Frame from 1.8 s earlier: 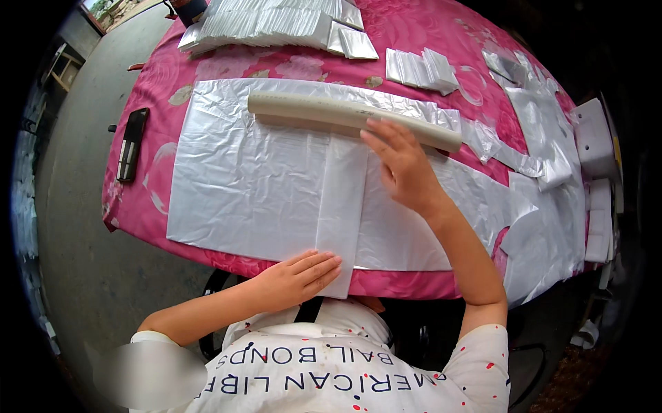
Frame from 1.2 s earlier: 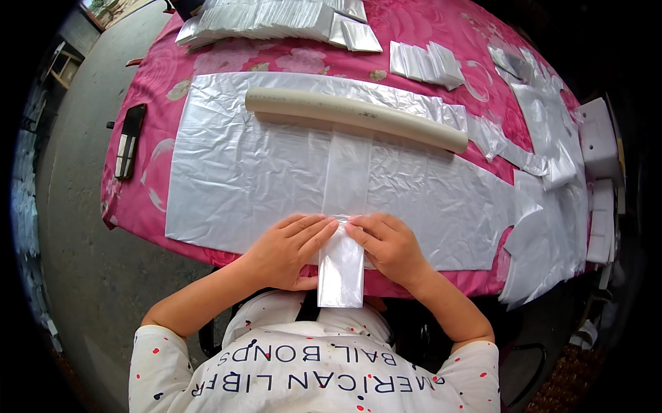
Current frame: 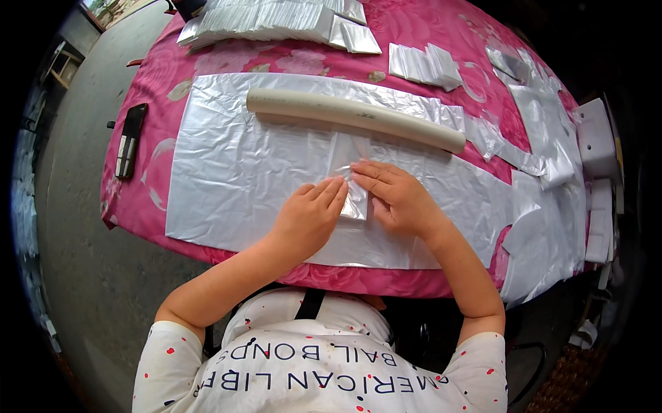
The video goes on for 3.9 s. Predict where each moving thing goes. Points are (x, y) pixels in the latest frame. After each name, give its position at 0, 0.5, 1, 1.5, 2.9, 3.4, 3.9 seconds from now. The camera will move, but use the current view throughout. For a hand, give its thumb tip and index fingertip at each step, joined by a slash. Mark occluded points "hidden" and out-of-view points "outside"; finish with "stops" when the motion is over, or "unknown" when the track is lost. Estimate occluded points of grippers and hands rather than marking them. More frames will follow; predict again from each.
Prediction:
translucent white plastic bag: (350, 181) (340, 226) (341, 228) (341, 223) (350, 198) (330, 188) (241, 277)
left hand: (328, 212)/(344, 184) (318, 258)/(335, 237) (317, 252)/(332, 236) (318, 250)/(333, 234) (364, 235)/(342, 169) (290, 258)/(299, 244) (250, 281)/(255, 279)
right hand: (370, 206)/(356, 178) (359, 249)/(347, 236) (363, 247)/(353, 236) (361, 243)/(354, 231) (357, 213)/(368, 216) (321, 202)/(323, 165) (239, 292)/(229, 258)

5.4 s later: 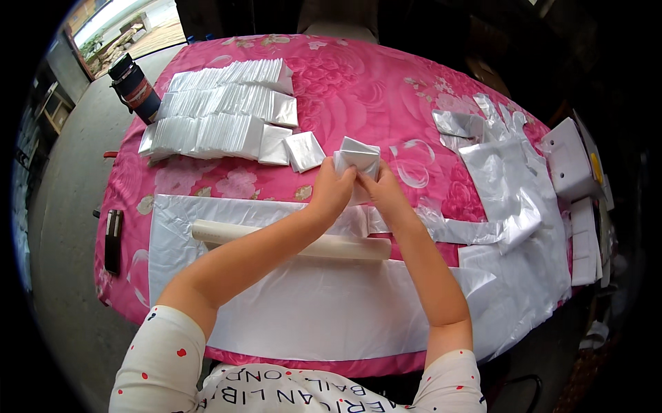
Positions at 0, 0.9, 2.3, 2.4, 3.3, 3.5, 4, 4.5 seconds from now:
white PVC pipe: (293, 242) (293, 242) (293, 242) (293, 242) (293, 242) (293, 242) (299, 253) (313, 287)
small stack of folded plastic bags: (358, 160) (309, 306) (308, 81) (307, 80) (297, 81) stops
left hand: (356, 166)/(345, 162) (320, 324)/(303, 274) (298, 302)/(292, 261) (297, 301)/(291, 261) (300, 301)/(299, 269) (300, 296)/(301, 269) (306, 300)/(310, 278) (330, 338)/(327, 295)
right hand: (354, 172)/(362, 154) (303, 317)/(324, 271) (318, 83)/(326, 87) (313, 83)/(324, 87) (334, 110)/(344, 109) (341, 151)/(344, 150) (345, 304)/(354, 276) (352, 325)/(354, 298)

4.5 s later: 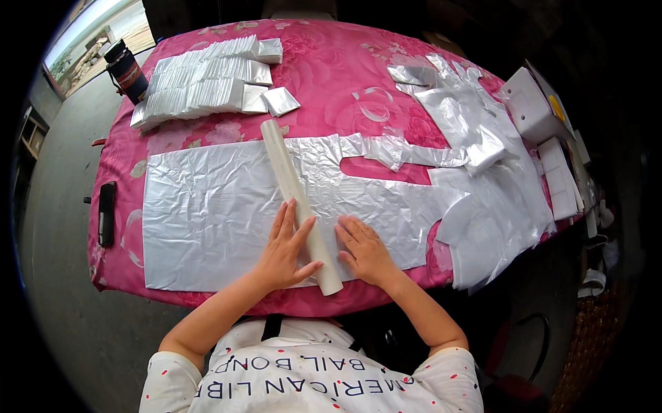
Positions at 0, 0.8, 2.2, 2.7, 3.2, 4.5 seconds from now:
white PVC pipe: (299, 206) (326, 225) (328, 219) (315, 230) (331, 228) (319, 230)
translucent white plastic bag: (316, 206) (338, 216) (301, 201) (293, 207) (283, 218) (278, 204)
left hand: (322, 263)/(313, 219) (336, 280)/(334, 235) (328, 274)/(334, 229) (338, 282)/(338, 255) (220, 242)/(221, 244) (303, 234)/(300, 202)
right hand: (342, 253)/(339, 225) (485, 214)/(489, 200) (474, 219)/(476, 212) (435, 220)/(443, 219) (322, 296)/(338, 274) (313, 150)/(312, 171)

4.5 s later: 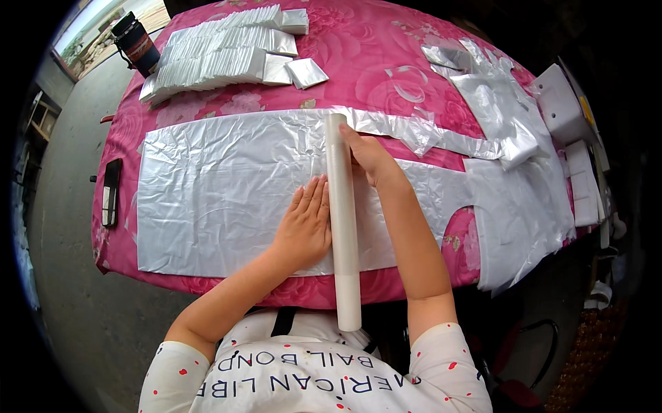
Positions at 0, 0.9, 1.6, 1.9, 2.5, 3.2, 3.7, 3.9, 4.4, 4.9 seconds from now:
white PVC pipe: (343, 217) (342, 225) (342, 225) (342, 225) (342, 225) (275, 223) (172, 223) (158, 212) (163, 212) (239, 210)
translucent white plastic bag: (300, 186) (287, 182) (243, 191) (240, 193) (272, 186) (244, 188) (177, 206) (166, 200) (165, 178) (245, 179)
left hand: (327, 221)/(325, 185) (329, 223)/(328, 186) (270, 242)/(270, 214) (261, 252)/(257, 224) (295, 231)/(299, 201) (219, 204)/(235, 194) (151, 282)/(160, 269) (181, 295)/(154, 272) (175, 312)/(216, 278) (218, 283)/(256, 268)
right hand: (343, 128)/(339, 151) (341, 97)/(332, 72) (261, 148)/(264, 159) (259, 183)/(264, 177) (461, 164)/(468, 154) (257, 313)/(239, 274) (189, 244)/(172, 213) (158, 241)/(143, 214) (149, 189)/(158, 174) (217, 207)/(231, 187)

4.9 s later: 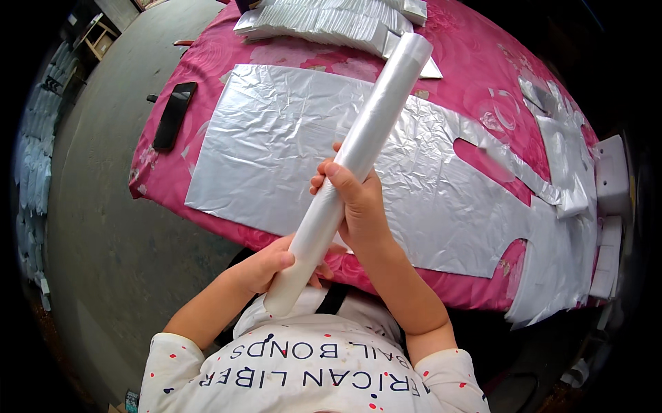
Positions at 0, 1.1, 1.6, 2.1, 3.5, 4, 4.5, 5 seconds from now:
white PVC pipe: (346, 173) (328, 242) (308, 284) (365, 203) (393, 156) (407, 123) stops
translucent white plastic bag: (362, 145) (350, 220) (432, 192) (396, 167) (378, 199) (378, 202) (378, 213) (390, 178)
left hand: (302, 245)/(332, 238) (293, 285)/(306, 287) (251, 308)/(258, 288) (349, 256)/(364, 240) (354, 283)/(379, 267) (338, 286)/(361, 277) (355, 271)/(377, 212) (381, 250)/(386, 193)
right hand: (331, 163)/(335, 147) (410, 162)/(407, 166) (495, 149)/(492, 151) (432, 124)/(430, 127) (419, 176)/(415, 151) (393, 252)/(368, 229) (389, 243)/(383, 226) (393, 199)/(395, 212)

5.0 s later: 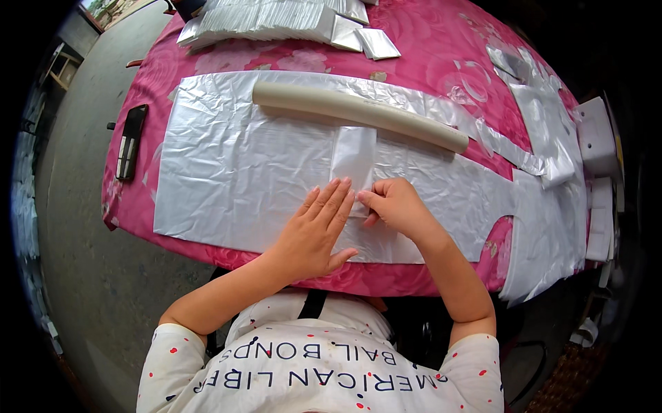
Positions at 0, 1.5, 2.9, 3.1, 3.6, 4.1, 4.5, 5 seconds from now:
translucent white plastic bag: (353, 172) (349, 215) (359, 190) (356, 193) (306, 211) (275, 284) (423, 57) (424, 59)
left hand: (353, 250)/(350, 191) (322, 242)/(347, 218) unknown
right hand: (360, 195)/(364, 208) (366, 232)/(354, 221) (364, 205)/(371, 207) (377, 221)/(389, 203) (276, 238)/(292, 182) (286, 285)/(282, 270) (438, 61)/(432, 64) (390, 135)/(393, 109)

